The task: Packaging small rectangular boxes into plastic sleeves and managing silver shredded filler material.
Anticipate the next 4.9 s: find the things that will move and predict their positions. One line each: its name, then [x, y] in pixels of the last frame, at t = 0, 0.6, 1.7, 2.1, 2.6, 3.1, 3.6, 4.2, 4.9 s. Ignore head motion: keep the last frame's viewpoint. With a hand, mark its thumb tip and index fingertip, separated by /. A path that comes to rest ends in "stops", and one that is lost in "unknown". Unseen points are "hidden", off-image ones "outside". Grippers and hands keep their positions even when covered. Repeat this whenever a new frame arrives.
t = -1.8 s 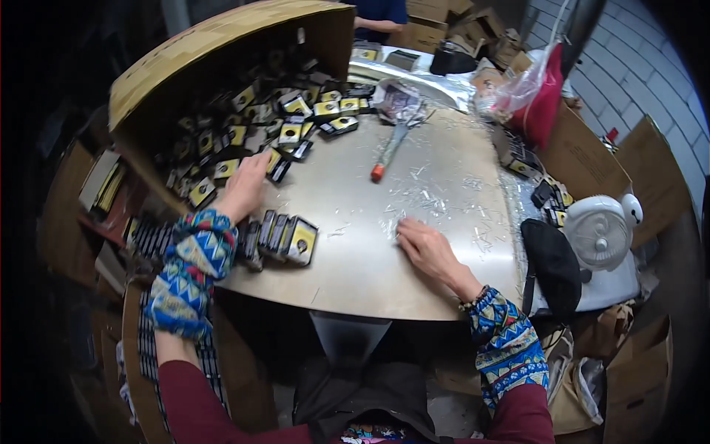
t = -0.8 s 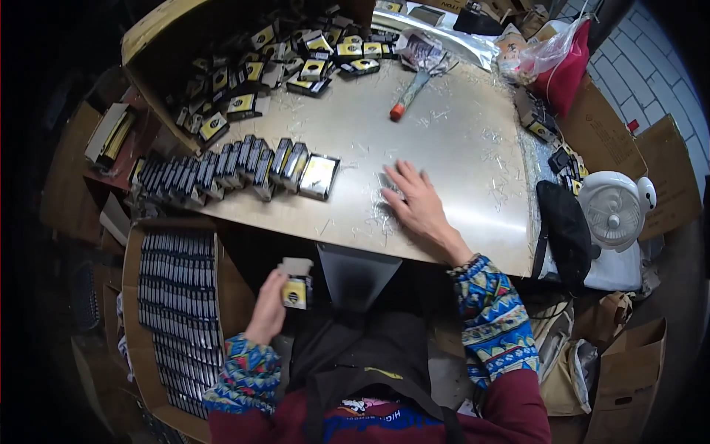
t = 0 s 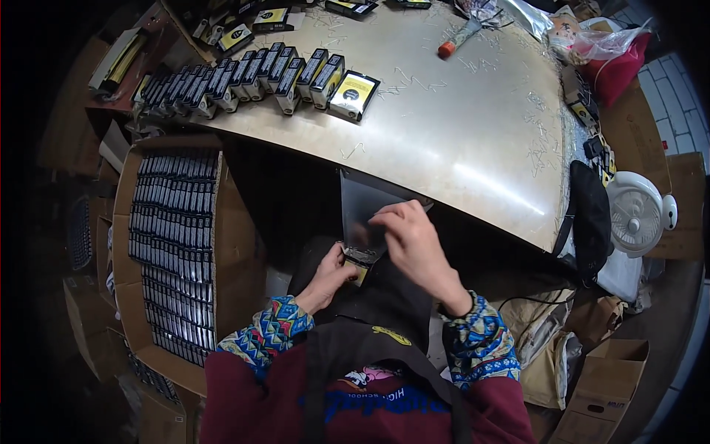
small black and yellow box: [357, 268] [337, 257] [357, 238] [346, 221] [351, 65] [341, 72] stops
small black and yellow box: [353, 95] [353, 95] [353, 95] [353, 95] [370, 91] [353, 87] stops
small black and yellow box: hidden hidden hidden hidden hidden [270, 30] [288, 23] [272, 71] [329, 222]
long gray tool with orange tip: [459, 39] [459, 39] [459, 39] [459, 39] [459, 39] [459, 39] [438, 24] [416, 9] [416, 9]
left hand: [356, 267]/[355, 251] [353, 270]/[324, 229] [369, 246]/[350, 218] [362, 228]/[339, 199] [358, 68]/[345, 50] [266, 44]/[273, 17] [274, 41]/[280, 11] [275, 106]/[268, 51] [314, 205]/[326, 191]
right hand: [390, 229]/[376, 217] [351, 261]/[359, 228] [367, 238]/[367, 224] [360, 216]/[359, 204] [364, 121]/[387, 66] [516, 102]/[533, 97] [447, 39]/[462, 27] [411, 90]/[409, 70] [462, 122]/[472, 108]

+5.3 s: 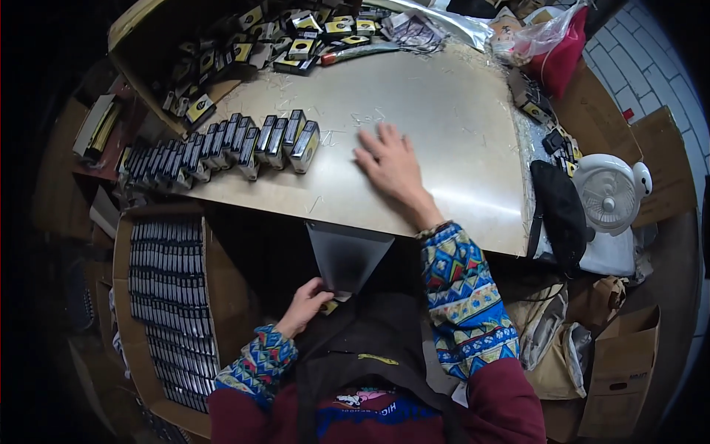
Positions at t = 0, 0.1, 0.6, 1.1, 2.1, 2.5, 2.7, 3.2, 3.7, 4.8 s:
small black and yellow box: [333, 303] [338, 306] [341, 314] [336, 305] [325, 277] [330, 274] [329, 271] [323, 151] hidden hidden
row of black and yellow boxes: [207, 151] [207, 151] [207, 151] [207, 151] [207, 151] [207, 151] [207, 151] [207, 151] [226, 151] [235, 152]
left hand: [327, 294]/[329, 284] [336, 296]/[338, 285] [338, 299]/[338, 290] [352, 313]/[327, 286] [345, 282]/[317, 258] [343, 277]/[320, 257] [343, 273]/[321, 254] [335, 169]/[301, 130] [252, 135]/[207, 153] [190, 147]/[162, 149]
right hand: [359, 156]/[364, 135] [337, 178]/[341, 154] [347, 259]/[337, 235] [351, 311]/[335, 294] [342, 283]/[336, 266] [340, 276]/[338, 263] [341, 275]/[337, 266] [334, 93]/[322, 97] [244, 107]/[243, 115] [336, 130]/[346, 147]

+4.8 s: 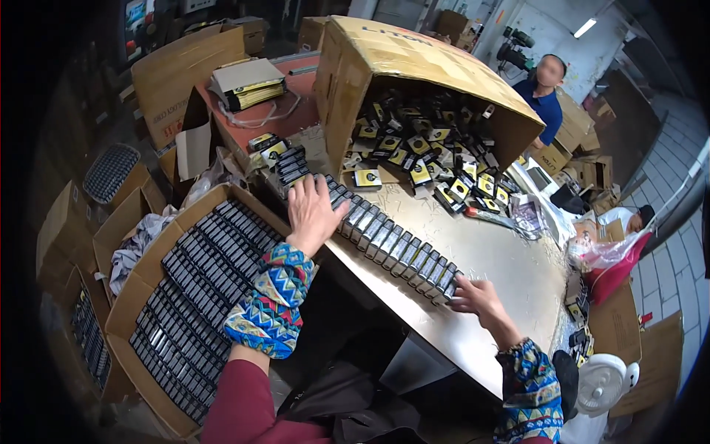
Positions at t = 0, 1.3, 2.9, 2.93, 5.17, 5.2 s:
row of black and yellow boxes: [377, 235] [354, 246] [230, 303] [225, 301] hidden hidden
left hand: [347, 201]/[320, 178] [247, 184]/[248, 181] [278, 358]/[274, 333] [277, 359]/[273, 333] [361, 410]/[370, 395] [359, 406]/[368, 391]
right hand: [462, 275]/[454, 288] [406, 293]/[433, 267] [341, 294]/[336, 284] [345, 288]/[340, 278] [419, 394]/[424, 388] [418, 396]/[421, 392]

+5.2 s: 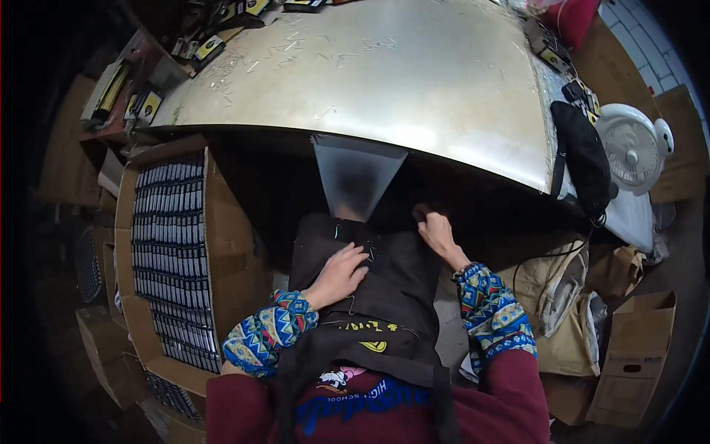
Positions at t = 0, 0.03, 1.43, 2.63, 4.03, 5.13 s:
small black and yellow box: hidden hidden hidden hidden [262, 55] [350, 246]
long gray tool with orange tip: hidden hidden outside [374, 2] outside outside
left hand: [360, 267]/[361, 244] [356, 263]/[356, 241] [291, 195]/[288, 184] [332, 34]/[318, 22] [263, 30]/[271, 39] [348, 235]/[348, 223]
right hand: [418, 217]/[421, 207] [418, 219]/[420, 213] [369, 237]/[373, 253] [385, 11]/[376, 3] [337, 68]/[339, 45] [385, 170]/[365, 152]

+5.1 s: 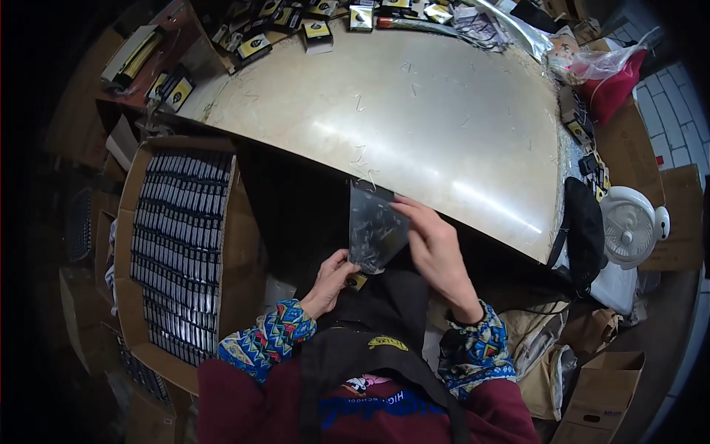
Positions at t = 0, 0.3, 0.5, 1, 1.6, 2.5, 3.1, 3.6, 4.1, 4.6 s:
small black and yellow box: [357, 277] [362, 267] [360, 265] [341, 272] [393, 217] [379, 217] [387, 209] [386, 212] [381, 210] [379, 206]
left hand: [358, 268]/[359, 256] [368, 278]/[354, 249] [366, 278]/[352, 249] [351, 282]/[335, 241] [390, 250]/[366, 190] [391, 232]/[371, 181] [392, 230]/[370, 176] [396, 229]/[379, 186] [391, 231]/[368, 175] [393, 226]/[366, 177]
right hand: [411, 226]/[398, 205] [379, 255]/[371, 239] [373, 266]/[365, 243] [375, 262]/[370, 250] [428, 205]/[425, 200] [392, 208]/[389, 196] [417, 197]/[412, 193] [393, 222]/[397, 209] [403, 195]/[405, 188] [401, 217]/[402, 201]

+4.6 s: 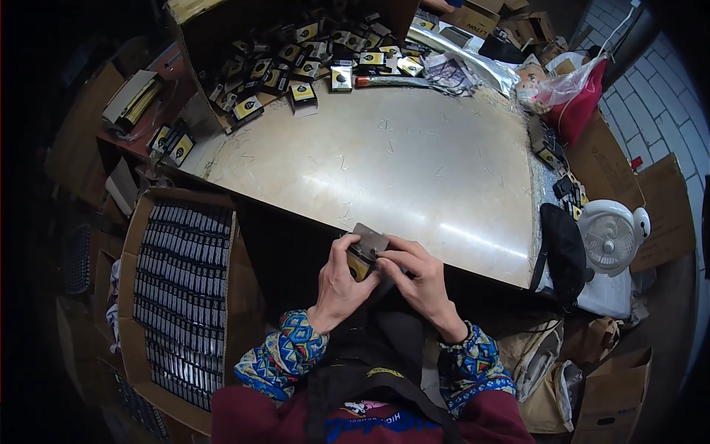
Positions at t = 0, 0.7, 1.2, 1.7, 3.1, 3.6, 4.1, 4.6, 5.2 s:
small black and yellow box: [364, 255] [370, 253] [367, 256] [365, 261] [374, 264] [371, 267] [371, 270] [429, 209] [198, 146]
left hand: [378, 272]/[351, 231] [380, 274]/[355, 234] [381, 270]/[354, 233] [377, 272]/[359, 235] [384, 278]/[367, 240] [374, 275]/[363, 248] [380, 276]/[364, 254] [377, 255]/[368, 231] [218, 155]/[213, 144]
right hand: [384, 263]/[383, 250] [394, 247]/[392, 238] [378, 266]/[378, 246] [376, 267]/[378, 245] [389, 263]/[388, 250] [381, 266]/[380, 254] [379, 276]/[382, 267] [443, 214]/[444, 200] [365, 232]/[344, 219]

